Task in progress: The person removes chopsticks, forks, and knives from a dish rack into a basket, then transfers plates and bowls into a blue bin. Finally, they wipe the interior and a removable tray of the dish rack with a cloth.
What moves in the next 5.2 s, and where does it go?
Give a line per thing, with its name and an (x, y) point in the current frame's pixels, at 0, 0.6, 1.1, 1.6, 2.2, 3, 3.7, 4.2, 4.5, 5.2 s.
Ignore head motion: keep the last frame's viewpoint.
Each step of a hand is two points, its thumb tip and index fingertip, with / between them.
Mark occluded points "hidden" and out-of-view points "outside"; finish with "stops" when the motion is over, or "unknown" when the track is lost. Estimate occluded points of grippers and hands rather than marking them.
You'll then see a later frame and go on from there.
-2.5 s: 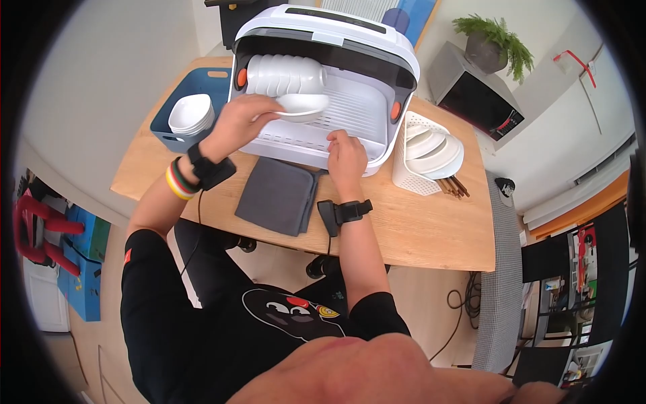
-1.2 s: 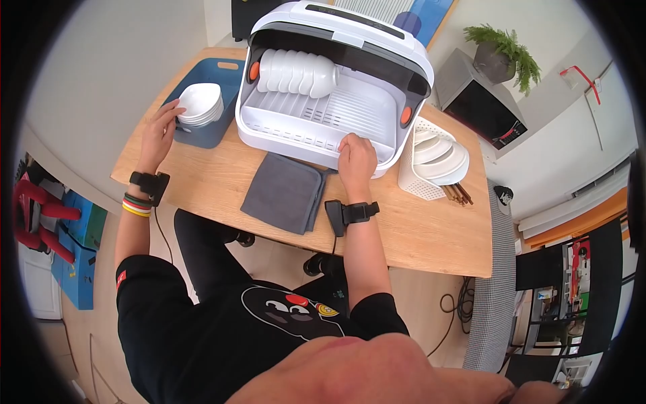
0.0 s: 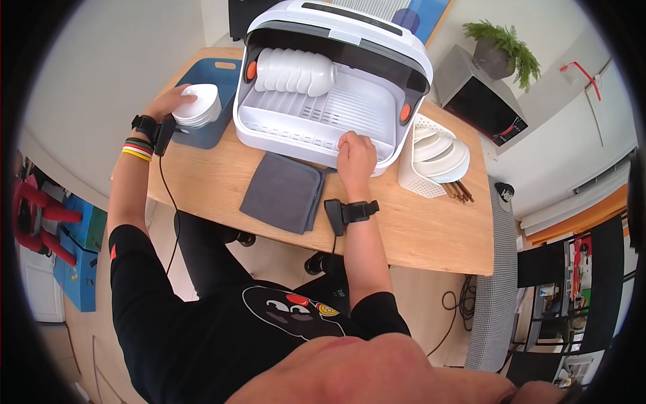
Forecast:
small white bowl: (325, 76) (325, 76) (325, 76) (325, 76) (333, 72) (344, 81) (189, 33) (212, 63) (215, 73) (221, 85)
left hand: (195, 96)/(198, 90) (196, 74)/(199, 65) (254, 101)/(264, 92) (324, 96)/(342, 95) (321, 96)/(329, 92) (315, 109)/(348, 98) (180, 38)/(176, 25) (199, 46)/(199, 55) (204, 55)/(201, 67) (207, 77)/(205, 86)

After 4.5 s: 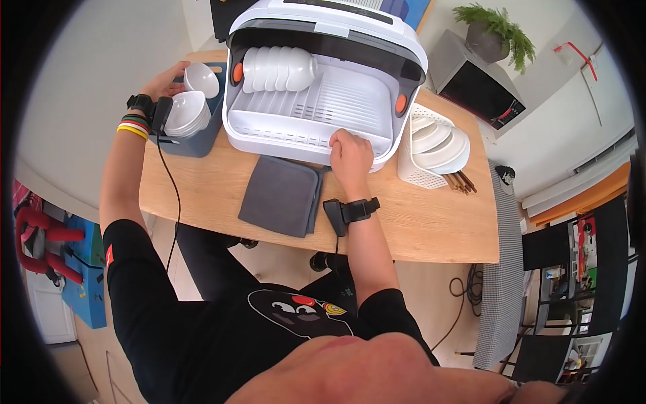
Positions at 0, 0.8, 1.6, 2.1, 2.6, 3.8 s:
small white bowl: (201, 80) (209, 91) stops
left hand: (188, 62)/(187, 74) (193, 84)/(192, 94) (189, 74)/(189, 87) (176, 60)/(177, 58) (273, 89)/(295, 78) (301, 85)/(316, 84)

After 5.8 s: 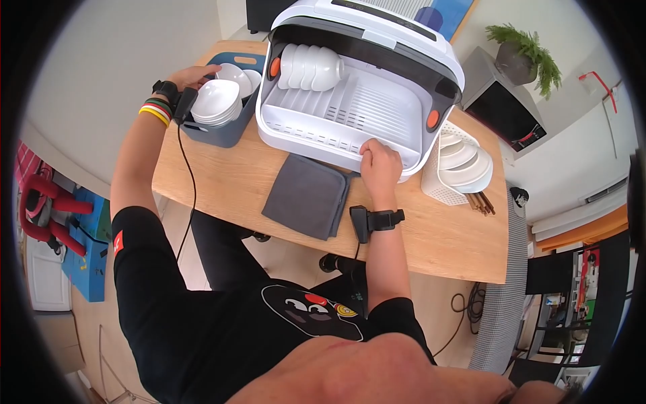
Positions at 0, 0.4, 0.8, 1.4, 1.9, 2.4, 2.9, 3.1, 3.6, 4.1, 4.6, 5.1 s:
small white bowl: (233, 79) (249, 82) (249, 82) (249, 82) (249, 82) (249, 82) (249, 82) (249, 82) (249, 82) (249, 82) (249, 82) hidden
small white bowl: (331, 70) (331, 70) (331, 70) (331, 70) (331, 70) (334, 70) (343, 80) (349, 104) (194, 27) (221, 62) (233, 75) (245, 77)
left hand: (219, 67)/(215, 77) (215, 69)/(215, 75) (240, 52)/(237, 62) (315, 85)/(327, 82) (327, 86)/(343, 82) (326, 89)/(334, 89) (325, 98)/(349, 96) (325, 122)/(355, 119) (210, 58)/(192, 25) (209, 48)/(209, 55) (219, 64)/(216, 72) (215, 61)/(216, 58)

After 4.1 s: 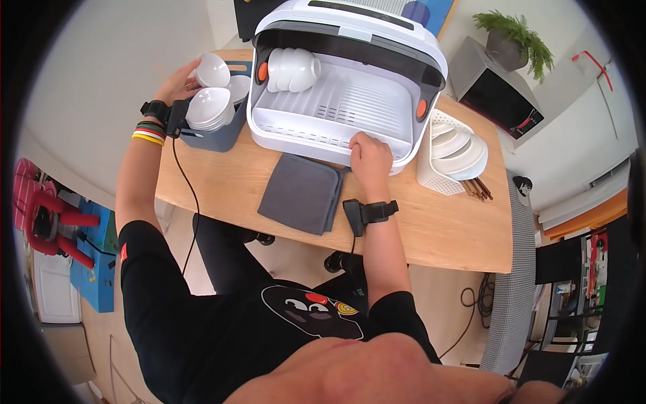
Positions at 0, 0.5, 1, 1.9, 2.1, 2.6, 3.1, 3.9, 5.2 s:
small white bowl: (212, 71) (224, 82) (235, 83) (235, 83) (235, 83) (235, 83) hidden hidden hidden
left hand: (200, 58)/(201, 65) (210, 73)/(209, 80) (206, 70)/(207, 68) (303, 84)/(322, 83) (300, 83)/(317, 83) (302, 81)/(320, 79) (283, 91)/(303, 63) (261, 200)/(254, 177) (254, 209)/(253, 187)
right hand: (360, 143)/(355, 146) (360, 144)/(355, 147) (359, 144)/(355, 147) (357, 141)/(356, 146) (357, 141)/(357, 146) (357, 141)/(356, 146) (350, 140)/(357, 128) (270, 231)/(261, 201) (320, 210)/(320, 195)

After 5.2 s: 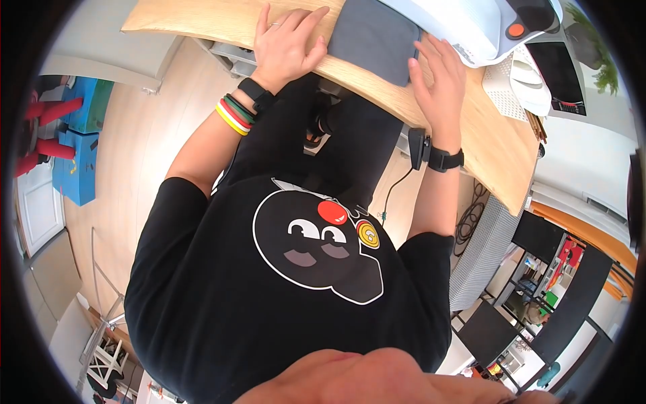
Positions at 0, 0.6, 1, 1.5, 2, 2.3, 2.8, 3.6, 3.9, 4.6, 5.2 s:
left hand: (323, 35)/(332, 9) (318, 38)/(326, 17) (312, 35)/(321, 17) (312, 35)/(320, 15) (298, 18)/(314, 5) (258, 104)/(275, 121) (316, 122)/(312, 122) (308, 174)/(304, 176) (299, 192)/(295, 195) (280, 247)/(276, 250) (301, 278)/(298, 282)
right hand: (412, 62)/(417, 46) (442, 96)/(446, 97) (445, 96)/(446, 100) (443, 95)/(445, 99) (440, 94)/(442, 99) (438, 94)/(439, 98) (390, 111)/(419, 81) (386, 104)/(412, 84) (389, 110)/(415, 84) stops

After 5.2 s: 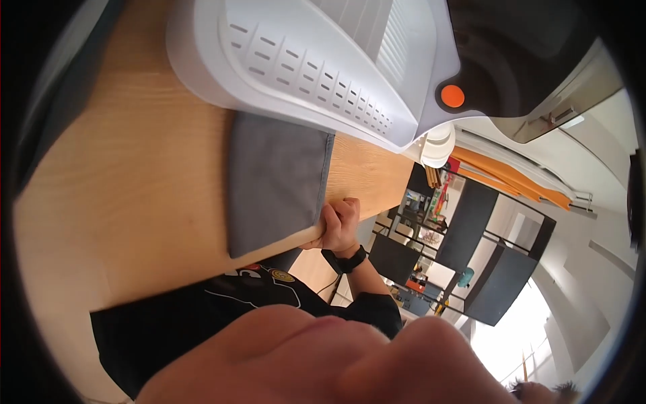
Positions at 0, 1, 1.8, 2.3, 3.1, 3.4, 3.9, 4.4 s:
small white bowl: hidden (133, 261) hidden hidden hidden hidden outside outside
left hand: (250, 326)/(249, 329) (153, 311)/(154, 299) unknown
right hand: (295, 242)/(324, 204) (504, 327)/(534, 297) (479, 355)/(502, 340) (404, 403)/outside (478, 382)/(505, 381) (522, 345)/(545, 335) outside (487, 372)/(505, 371)

